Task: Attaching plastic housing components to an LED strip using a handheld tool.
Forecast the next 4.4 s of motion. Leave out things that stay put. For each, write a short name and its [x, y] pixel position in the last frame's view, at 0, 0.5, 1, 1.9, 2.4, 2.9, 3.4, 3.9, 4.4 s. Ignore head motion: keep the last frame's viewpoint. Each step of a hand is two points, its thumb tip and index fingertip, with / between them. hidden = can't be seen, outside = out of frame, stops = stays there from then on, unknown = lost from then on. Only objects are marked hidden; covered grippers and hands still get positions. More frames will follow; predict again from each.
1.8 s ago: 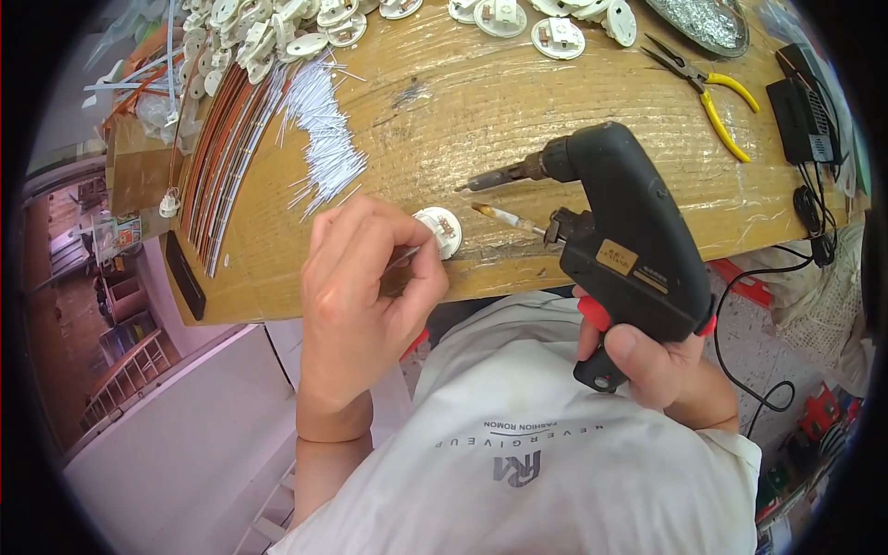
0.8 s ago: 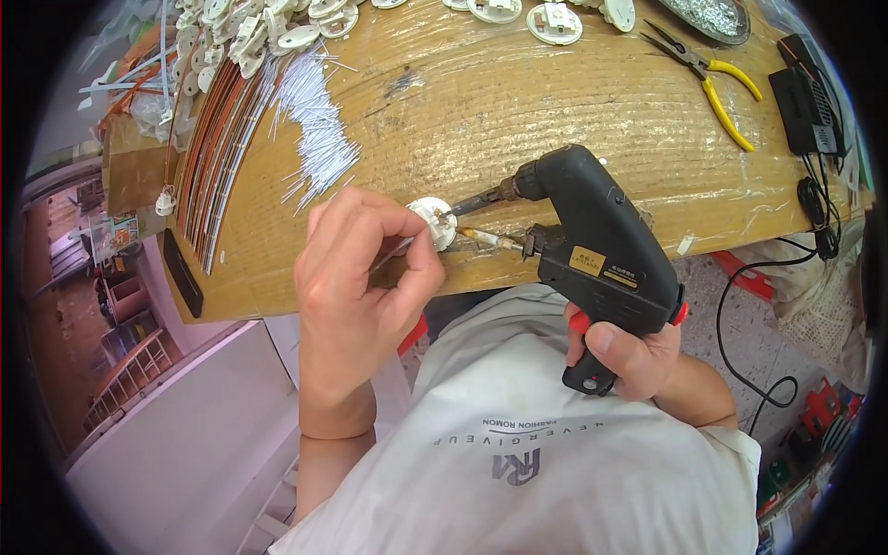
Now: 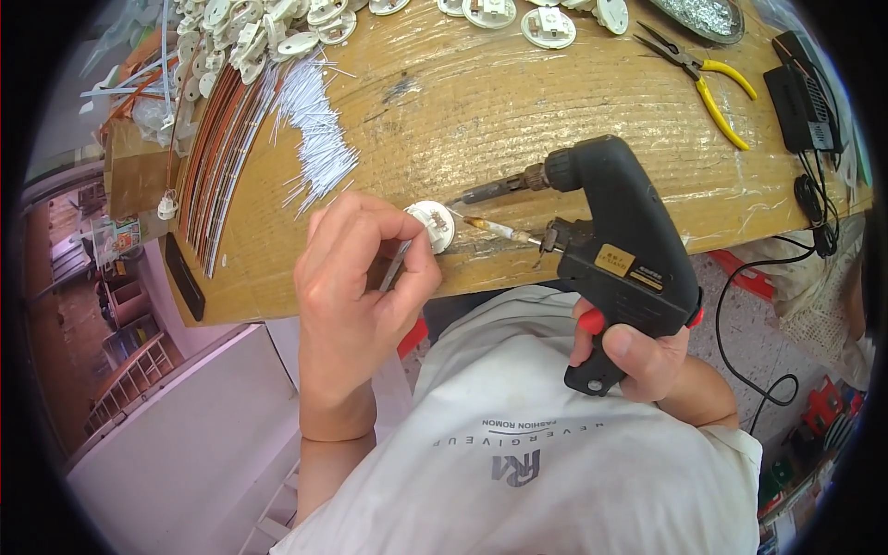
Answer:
black soldering gun: [624, 239] [629, 238] [641, 233] [711, 116] [682, 101] [674, 99] [672, 106] [681, 103] [674, 95]
round white plastic housing: [429, 226] [428, 228] [437, 256] [341, 307] [329, 315] [310, 327] [310, 327] hidden hidden
round white plastic housing: hidden hidden hidden hidden hidden hidden [374, 169] [418, 217] [418, 217]
thin LED strip: [394, 268] [390, 274] [384, 304] hidden hidden [325, 377] [325, 377] hidden hidden
left hand: [406, 239]/[404, 234] [405, 244]/[400, 244] [408, 269]/[400, 268] [333, 315]/[333, 312] [356, 326]/[345, 311] [268, 73]/[271, 53] [354, 185]/[348, 138] [414, 300]/[418, 285] outside/[635, 540]
right hand: [611, 337]/[584, 300] [609, 334]/[586, 281] [618, 339]/[595, 268] [707, 219]/[624, 151] [684, 190]/[613, 134] [672, 186]/[621, 127] [660, 203]/[608, 138] [665, 193]/[615, 139] [667, 178]/[609, 130]

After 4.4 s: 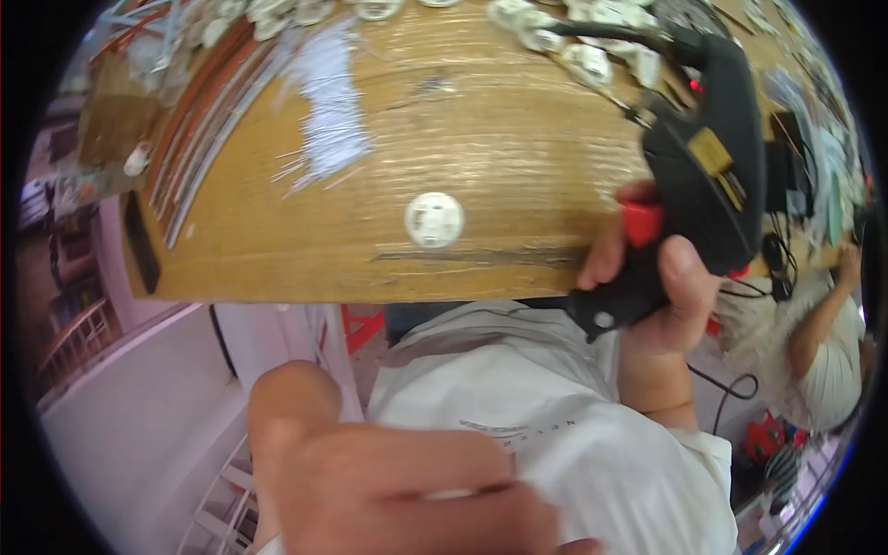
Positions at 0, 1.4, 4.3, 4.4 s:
black soldering gun: [705, 166] [706, 173] [640, 210] [638, 208]
left hand: outside/[651, 528] [360, 178]/[353, 176] [420, 255]/[417, 244] [418, 255]/[414, 245]
right hand: [688, 234]/[635, 177] [685, 243]/[643, 178] [574, 325]/[566, 228] [570, 322]/[562, 222]

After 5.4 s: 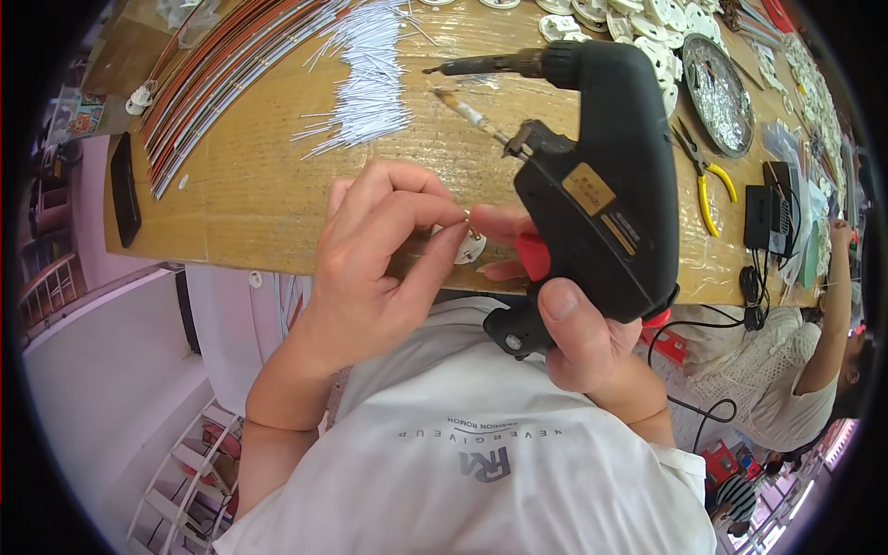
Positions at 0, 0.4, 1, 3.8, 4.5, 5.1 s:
black soldering gun: [608, 187] [647, 187] [646, 194] [630, 270] [649, 270] [694, 245]
round white plastic housing: [469, 243] [457, 239] [457, 243] hidden [479, 269] [473, 212]
left hand: [457, 238]/[452, 224] [434, 234]/[437, 232] [433, 240]/[433, 230] unknown
right hand: [552, 288]/[517, 197] [612, 267]/[572, 179] [612, 271]/[564, 187] [616, 348]/[596, 307] [632, 352]/[600, 325] [666, 323]/[624, 270]

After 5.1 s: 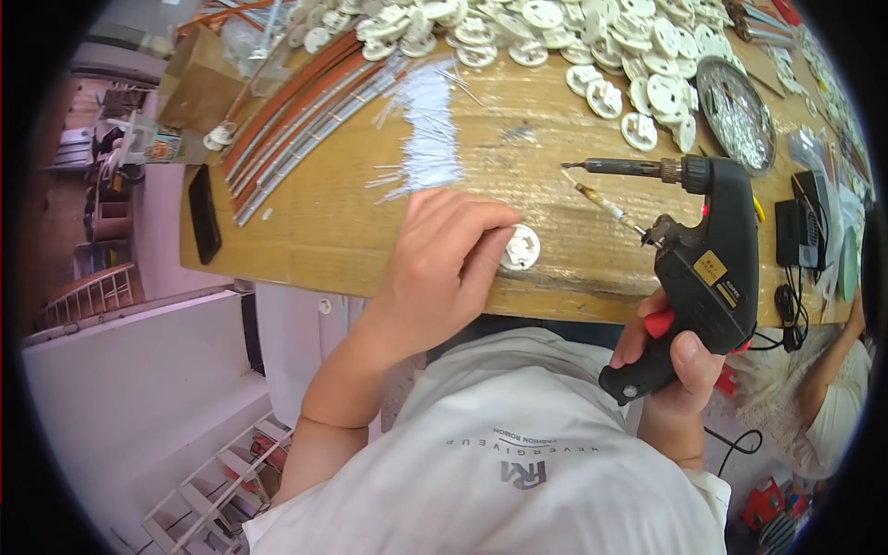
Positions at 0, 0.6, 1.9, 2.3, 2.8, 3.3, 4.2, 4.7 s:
black soldering gun: [710, 264] [692, 225] [677, 219] [688, 224] [675, 257] [674, 262] [657, 283] [639, 290]
thin LED strip: hidden hidden hidden [444, 196] [531, 313] [535, 336] [529, 319] [476, 338]
left hand: [496, 231]/[506, 220] [335, 97]/[328, 96] [320, 88]/[320, 86] [395, 202]/[405, 187] [491, 325]/[493, 321] [494, 337]/[498, 334] [522, 324]/[527, 310] [527, 325]/[526, 312]
right hand: [684, 337]/[652, 293] [668, 291]/[655, 236] [650, 287]/[643, 233] [643, 289]/[647, 235] [588, 321]/[604, 255] [583, 324]/[603, 265] [572, 331]/[585, 301] [557, 344]/[571, 306]

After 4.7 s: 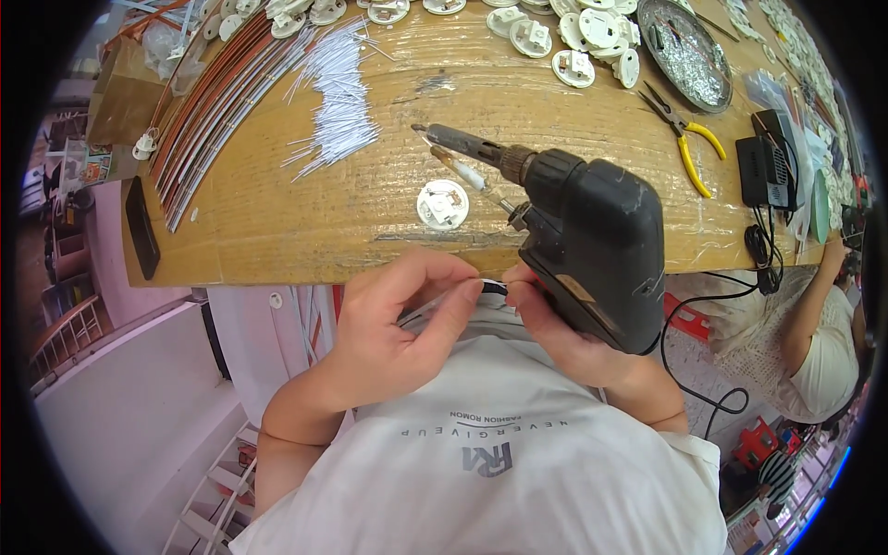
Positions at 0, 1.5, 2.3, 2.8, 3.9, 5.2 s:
black soldering gun: [594, 243] [603, 291] [596, 298] [605, 296] [554, 197] [630, 186]
round white plastic housing: [443, 204] [443, 204] [443, 204] [443, 204] [445, 221] [442, 233]
left hand: [469, 293]/[466, 279] [429, 243]/[428, 241] unknown
right hand: [509, 310]/[518, 267] [596, 347]/[589, 316] [589, 338]/[578, 311] [591, 341]/[585, 315] [480, 285]/[490, 238] [586, 272]/[565, 214]

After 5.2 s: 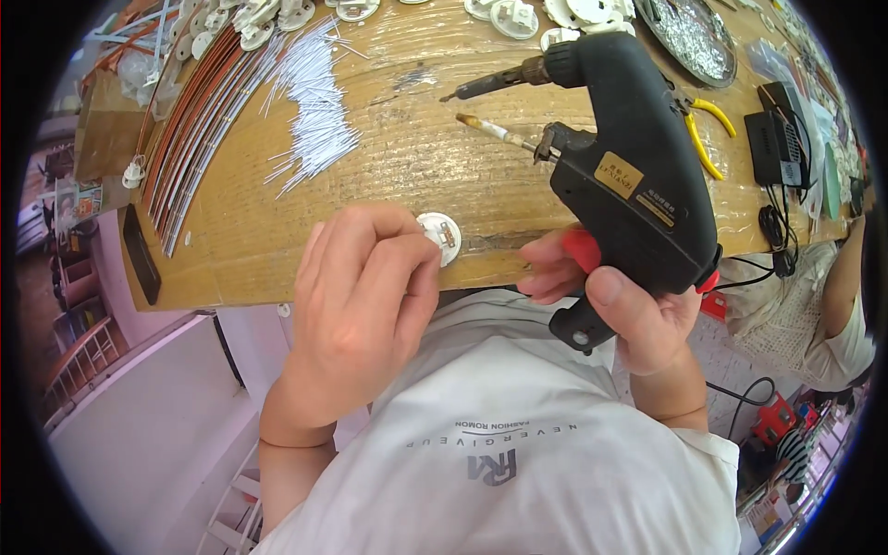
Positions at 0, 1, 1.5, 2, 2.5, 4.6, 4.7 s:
black soldering gun: [638, 173] [627, 173] [624, 175] [620, 177] [650, 222] [624, 258] [625, 257]
left hand: [416, 263]/[420, 254] [418, 246]/[427, 238] [419, 244]/[427, 236] [417, 241]/[429, 235] [425, 242]/[433, 231] stops
right hand: [594, 273]/[568, 207] [590, 260]/[562, 224] [588, 265]/[566, 229] [585, 266]/[565, 234] [615, 314]/[599, 267] [608, 341]/[586, 289] [607, 342]/[586, 287]

